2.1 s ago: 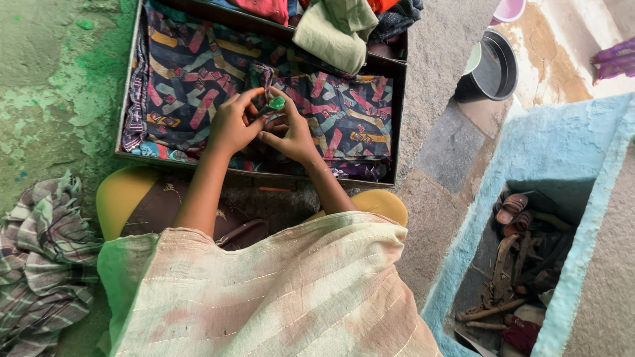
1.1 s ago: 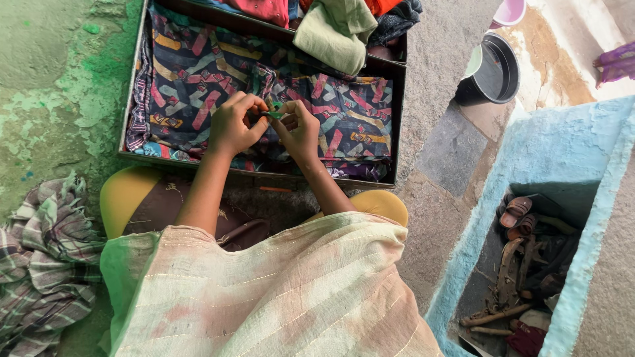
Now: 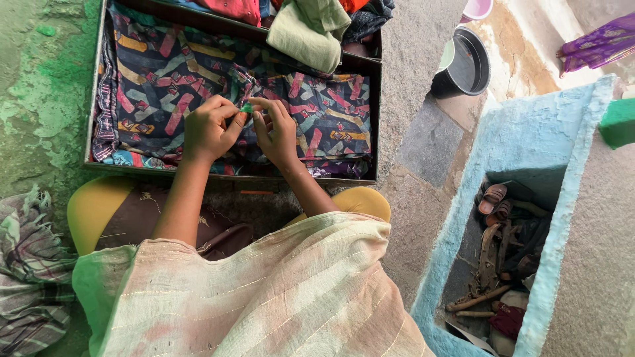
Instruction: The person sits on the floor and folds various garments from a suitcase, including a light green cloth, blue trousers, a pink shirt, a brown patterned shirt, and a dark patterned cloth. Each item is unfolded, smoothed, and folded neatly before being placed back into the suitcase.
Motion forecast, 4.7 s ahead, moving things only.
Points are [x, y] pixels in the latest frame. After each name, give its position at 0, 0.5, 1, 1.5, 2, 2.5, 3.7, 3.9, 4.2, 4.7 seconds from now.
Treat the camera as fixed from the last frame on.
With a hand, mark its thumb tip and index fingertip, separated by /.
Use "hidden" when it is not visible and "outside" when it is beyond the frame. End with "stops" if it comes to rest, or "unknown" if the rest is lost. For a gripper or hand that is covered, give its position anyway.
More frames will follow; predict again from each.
dark multicolour patterned garment: [240, 95] [240, 96] [240, 99] [252, 102] [246, 102] [247, 107] [245, 107] [240, 110] [236, 101] [235, 106]
light green cloth: [310, 34] [310, 34] [310, 34] [310, 34] [310, 34] [315, 30] outside hidden hidden hidden
left hand: [245, 111]/[239, 114] [244, 113]/[238, 114] [210, 93]/[206, 97] [218, 116]/[182, 84] [227, 119]/[199, 82] [217, 117]/[202, 82] [217, 122]/[199, 92] [224, 125]/[205, 92] [233, 134]/[220, 100] [225, 116]/[212, 82]
right hand: [254, 112]/[252, 99] [248, 118]/[250, 100] [249, 114]/[257, 89] [242, 151]/[246, 111] [318, 110]/[335, 86] [292, 85]/[308, 53] [257, 8]/outside [274, 72]/[303, 30] [291, 112]/[307, 87] [316, 111]/[336, 95]

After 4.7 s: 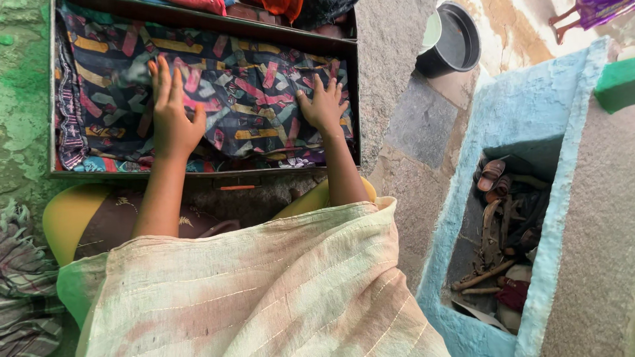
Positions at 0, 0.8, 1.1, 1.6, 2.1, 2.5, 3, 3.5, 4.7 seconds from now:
dark multicolour patterned garment: [210, 94] [210, 93] [242, 95] [235, 96] [228, 95] [224, 99] [231, 97] [223, 93] [170, 92]
left hand: [199, 105]/[180, 70] [187, 116]/[171, 88] [205, 114]/[195, 89] [202, 120]/[186, 85] [200, 122]/[184, 87] [144, 109]/[88, 77] [154, 116]/[96, 92] [145, 109]/[103, 77] [184, 103]/[157, 79]
right hand: [297, 93]/[317, 74] [335, 93]/[351, 73] [381, 80]/[388, 68] [309, 83]/[319, 61] [230, 139]/[218, 101] [233, 139]/[218, 101] [238, 127]/[233, 101] [357, 92]/[360, 103] [234, 111]/[273, 84]

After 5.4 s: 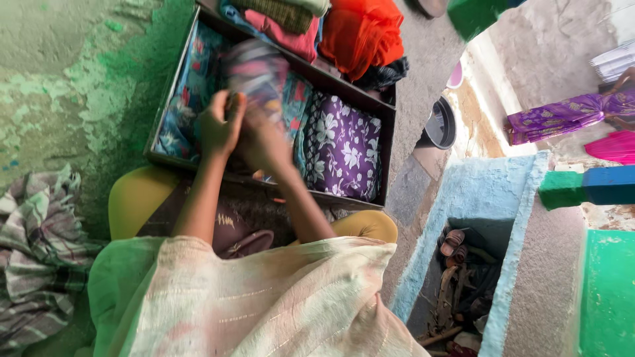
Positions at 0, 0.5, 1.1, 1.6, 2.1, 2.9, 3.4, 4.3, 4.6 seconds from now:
dark multicolour patterned garment: [254, 89] [246, 106] [323, 76] [339, 46] [338, 54] stops
purple garment with white flowers: [342, 147] [342, 147] [342, 147] [342, 147] [356, 145] [413, 131] [327, 115] [298, 99] [351, 112]
left hand: [246, 102]/[234, 98] [249, 124]/[208, 117] [233, 110]/[225, 106] [237, 131]/[232, 120] [228, 128]/[224, 118] [269, 113]/[266, 106] [251, 109]/[240, 99] [244, 108]/[237, 104] [296, 122]/[299, 108]
right hand: [245, 145]/[244, 122] [267, 128]/[280, 121] [329, 109]/[351, 87] [315, 74]/[342, 36] [304, 149]/[333, 117] [376, 136]/[379, 103] [334, 114]/[346, 94] [260, 124]/[278, 78] [281, 142]/[312, 95]

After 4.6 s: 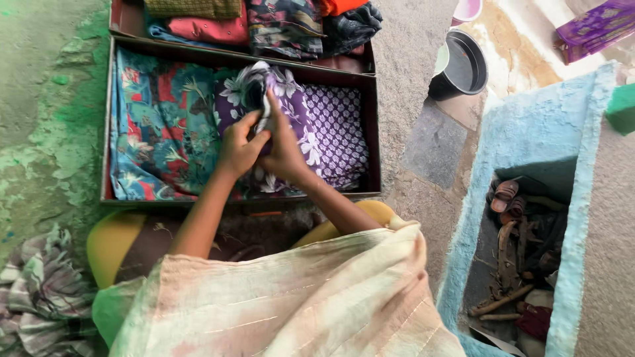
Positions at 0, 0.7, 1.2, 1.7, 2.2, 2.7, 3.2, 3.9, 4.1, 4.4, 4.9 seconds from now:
purple garment with white flowers: [270, 121] [333, 136] [297, 142] [276, 127] [274, 129] [290, 143] [270, 136] [292, 156] [334, 183] [413, 264] [270, 124]
left hand: [265, 129]/[265, 112] [237, 121]/[225, 107] [174, 110]/[152, 88] [278, 148]/[267, 117] [281, 150]/[265, 118] [257, 123]/[236, 110] [251, 130]/[207, 113] [275, 138]/[234, 106] [247, 104]/[200, 65] [145, 47]/[119, 35] [186, 104]/[155, 69]
right hand: [254, 153]/[269, 96] [342, 105]/[343, 94] [350, 108]/[354, 92] [304, 135]/[307, 135] [320, 110]/[319, 106] [266, 142]/[258, 119] [322, 116]/[347, 104] [326, 129]/[315, 86] [340, 107]/[338, 69] [438, 77]/[461, 38] [298, 129]/[299, 92]

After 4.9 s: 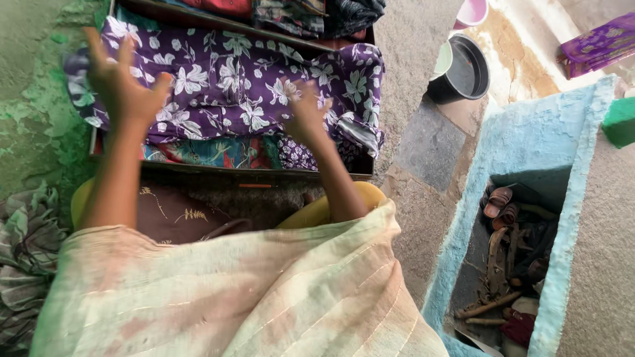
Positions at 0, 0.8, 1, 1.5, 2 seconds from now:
purple garment with white flowers: [228, 84] [221, 91] [222, 87] [225, 86] [225, 97]
left hand: [165, 83]/[135, 44] [228, 141]/[236, 97] [214, 118]/[232, 94] [197, 107]/[208, 82] [233, 144]/[235, 110]
right hand: [280, 117]/[282, 80] [270, 134]/[255, 114] [267, 137]/[262, 122] [321, 130]/[313, 121] [278, 143]/[281, 135]

